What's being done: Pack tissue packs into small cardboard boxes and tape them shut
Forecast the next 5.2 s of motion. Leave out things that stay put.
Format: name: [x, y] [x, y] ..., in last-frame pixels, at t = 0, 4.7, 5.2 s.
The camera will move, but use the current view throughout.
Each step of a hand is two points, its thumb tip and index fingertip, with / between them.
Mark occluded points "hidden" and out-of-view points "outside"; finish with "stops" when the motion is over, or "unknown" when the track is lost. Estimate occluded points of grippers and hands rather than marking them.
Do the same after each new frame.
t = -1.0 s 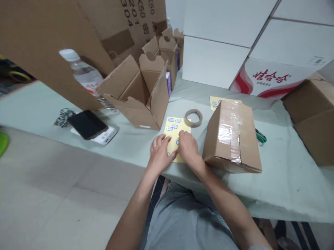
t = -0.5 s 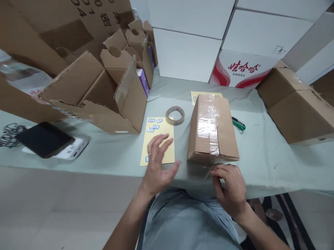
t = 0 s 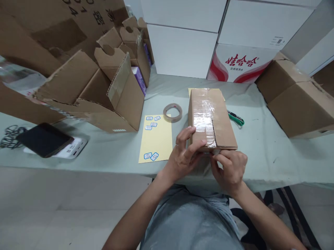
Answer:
small cardboard box with notched flaps: [97, 94] hidden [212, 121]
purple tissue pack: [139, 79] [139, 79] [127, 76]
left hand: [201, 153]/[206, 143] [167, 126]/[164, 112] [141, 81]/[116, 69]

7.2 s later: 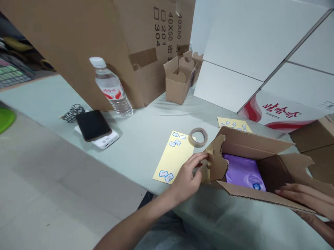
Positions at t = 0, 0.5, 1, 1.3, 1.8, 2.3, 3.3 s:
small cardboard box with notched flaps: [258, 170] [256, 168] [253, 166] [237, 164] [221, 157] stops
purple tissue pack: [243, 174] [245, 172] [246, 171] [246, 174] [246, 175] [248, 173] [252, 173]
left hand: [202, 170]/[211, 157] [197, 153]/[194, 142] [190, 150]/[196, 154] [211, 180]/[221, 163] [215, 169]/[215, 169] [219, 167]/[218, 170] [211, 167]/[215, 171]

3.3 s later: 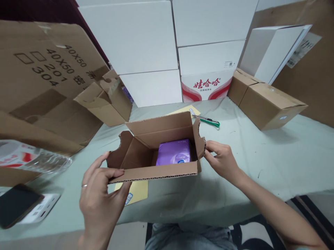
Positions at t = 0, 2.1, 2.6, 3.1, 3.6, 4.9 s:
small cardboard box with notched flaps: [157, 151] [181, 157] [178, 154] [181, 154] [190, 153] [180, 155]
roll of clear tape: [143, 144] [143, 144] [143, 144] [143, 144] [145, 144] [166, 137]
left hand: [129, 173]/[125, 177] [137, 178]/[143, 176] [135, 175]/[132, 179] [140, 156]/[141, 145] [118, 149]/[129, 143] [131, 144]/[146, 148]
right hand: [202, 148]/[199, 155] [196, 114]/[195, 116] [194, 140]/[194, 120] [202, 146]/[198, 142] [207, 145]/[203, 142] [200, 142]/[195, 140]

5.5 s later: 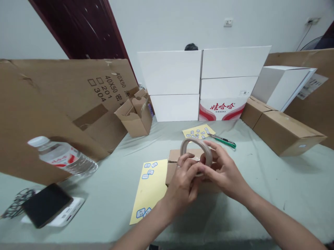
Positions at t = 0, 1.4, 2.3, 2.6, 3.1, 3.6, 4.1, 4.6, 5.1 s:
roll of clear tape: [196, 157] [200, 177] [201, 178] [201, 179] [202, 178] [203, 179] [202, 180] [199, 177] [192, 159]
left hand: [199, 176]/[206, 171] [185, 182]/[196, 188] [187, 183]/[197, 186] [187, 183]/[197, 186] [188, 183]/[197, 186] [188, 184]/[197, 188] [187, 184]/[197, 187] [185, 183]/[196, 178] [191, 163]/[190, 164]
right hand: [201, 163]/[204, 143] [216, 170]/[213, 160] [219, 173]/[216, 163] [218, 174]/[220, 168] [219, 170]/[218, 163] [218, 161]/[212, 164] [219, 162]/[219, 168] [216, 166]/[221, 167] [209, 156]/[214, 157]

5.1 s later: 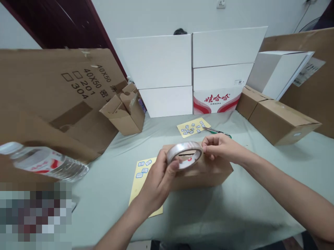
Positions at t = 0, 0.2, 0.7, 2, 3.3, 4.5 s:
roll of clear tape: [185, 156] [183, 157] [161, 165] [181, 199] hidden [195, 139]
left hand: [181, 162]/[180, 162] [179, 155]/[175, 158] [160, 150]/[163, 154] [177, 185]/[184, 183] [183, 176]/[186, 154] [185, 178]/[189, 156]
right hand: [201, 152]/[206, 153] [204, 153]/[208, 153] [202, 149]/[206, 150] [194, 153]/[200, 154] unknown

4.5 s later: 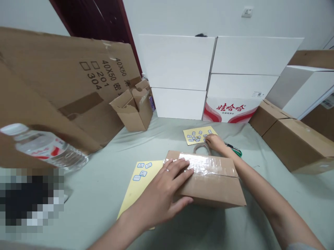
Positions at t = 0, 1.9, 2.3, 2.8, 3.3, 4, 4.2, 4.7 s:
small cardboard box with notched flaps: [205, 179] [197, 203] [196, 183] stops
yellow sticker sheet: [138, 189] [138, 189] [138, 189] [142, 197] [142, 201] [139, 202] [140, 201] [136, 197]
small blue-edged label sticker: [130, 231] [130, 231] [130, 231] [130, 231] [130, 231] [143, 235] [145, 234] outside
left hand: [187, 198]/[195, 172] [167, 166]/[171, 163] [159, 191]/[163, 185] [122, 198]/[120, 186] [120, 205]/[119, 190] [142, 240]/[144, 240] [144, 242]/[148, 239] [129, 222]/[125, 213]
right hand: [202, 140]/[202, 137] outside outside [146, 232]/[143, 216] [153, 238]/[150, 222] [144, 246]/[139, 242] [143, 244]/[140, 247] outside

